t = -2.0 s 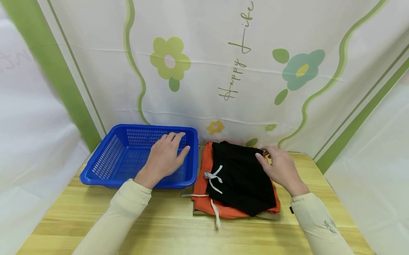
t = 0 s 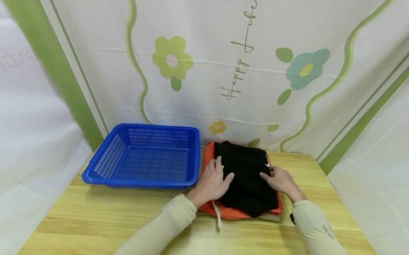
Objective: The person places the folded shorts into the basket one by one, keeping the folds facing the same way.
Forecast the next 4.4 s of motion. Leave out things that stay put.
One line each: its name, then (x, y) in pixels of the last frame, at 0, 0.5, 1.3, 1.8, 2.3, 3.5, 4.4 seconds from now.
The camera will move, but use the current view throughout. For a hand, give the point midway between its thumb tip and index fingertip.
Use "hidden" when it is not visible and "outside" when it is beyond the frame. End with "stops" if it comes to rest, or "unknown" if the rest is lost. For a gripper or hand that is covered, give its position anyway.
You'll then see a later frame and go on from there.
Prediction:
black folded shorts: (242, 178) (242, 178) (244, 178) (245, 177) (247, 176) (250, 182) (255, 184)
left hand: (227, 165) (223, 164) (221, 165) (222, 166) (225, 167) (236, 163) (239, 162)
right hand: (267, 173) (265, 175) (264, 167) (261, 165) (262, 162) (261, 172) (263, 168)

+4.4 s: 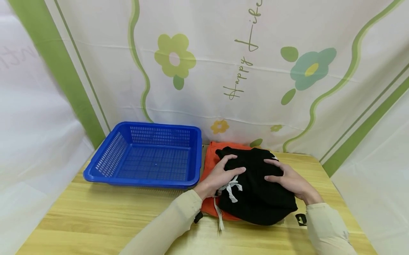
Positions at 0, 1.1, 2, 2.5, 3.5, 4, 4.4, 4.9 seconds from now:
black folded shorts: (257, 185) (240, 168) (220, 158) (209, 154) (180, 151) (166, 151) (160, 152) (155, 153)
left hand: (241, 162) (223, 152) (202, 143) (189, 140) (160, 137) (147, 135) (142, 134) (138, 136)
right hand: (265, 169) (259, 158) (243, 152) (232, 147) (201, 143) (186, 141) (179, 143) (173, 146)

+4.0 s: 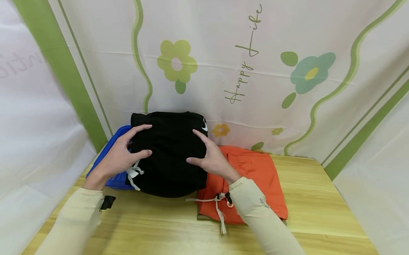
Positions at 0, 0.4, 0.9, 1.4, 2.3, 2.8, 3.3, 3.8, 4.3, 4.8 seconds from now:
black folded shorts: (169, 154) (162, 155) (157, 156) (155, 155) (157, 157) (159, 159) (158, 162) stops
left hand: (150, 138) (145, 138) (140, 140) (138, 141) (142, 149) (145, 153) (144, 156) (145, 160) stops
right hand: (188, 144) (181, 146) (175, 149) (173, 149) (176, 154) (176, 158) (175, 163) (177, 167) (176, 167) (170, 169)

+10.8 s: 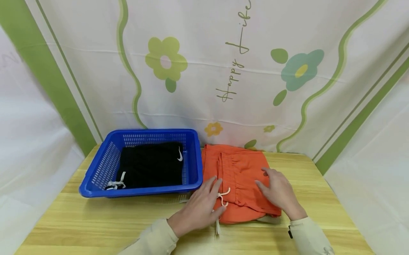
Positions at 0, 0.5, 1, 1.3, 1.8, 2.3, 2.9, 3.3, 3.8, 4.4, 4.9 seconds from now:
orange folded shorts: (237, 183) (237, 183) (238, 183) (239, 182) (242, 184) (249, 187) stops
left hand: (224, 194) (220, 189) (215, 181) (215, 180) (217, 184) (219, 184) (214, 180) (215, 180) (220, 180) (222, 183) (225, 182)
right hand: (260, 177) (270, 181) (269, 182) (268, 184) (271, 180) (281, 182) (280, 186) (277, 186) (274, 184) stops

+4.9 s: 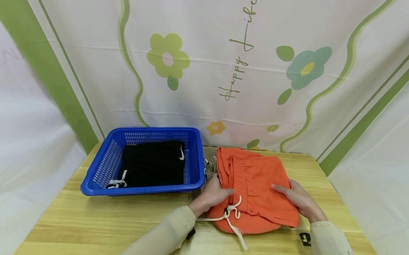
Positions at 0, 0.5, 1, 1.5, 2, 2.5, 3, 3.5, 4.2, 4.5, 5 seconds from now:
orange folded shorts: (253, 189) (254, 189) (255, 190) (254, 194) (256, 194) (256, 191) (254, 185) (246, 182) (227, 176) (219, 174) (208, 171)
left hand: (227, 182) (235, 187) (239, 189) (237, 190) (240, 187) (240, 180) (234, 176) (227, 170) (208, 166) (200, 163) (189, 159)
right hand: (275, 184) (274, 183) (274, 183) (275, 181) (277, 178) (279, 174) (281, 169) (275, 165) (257, 159) (251, 157) (239, 151)

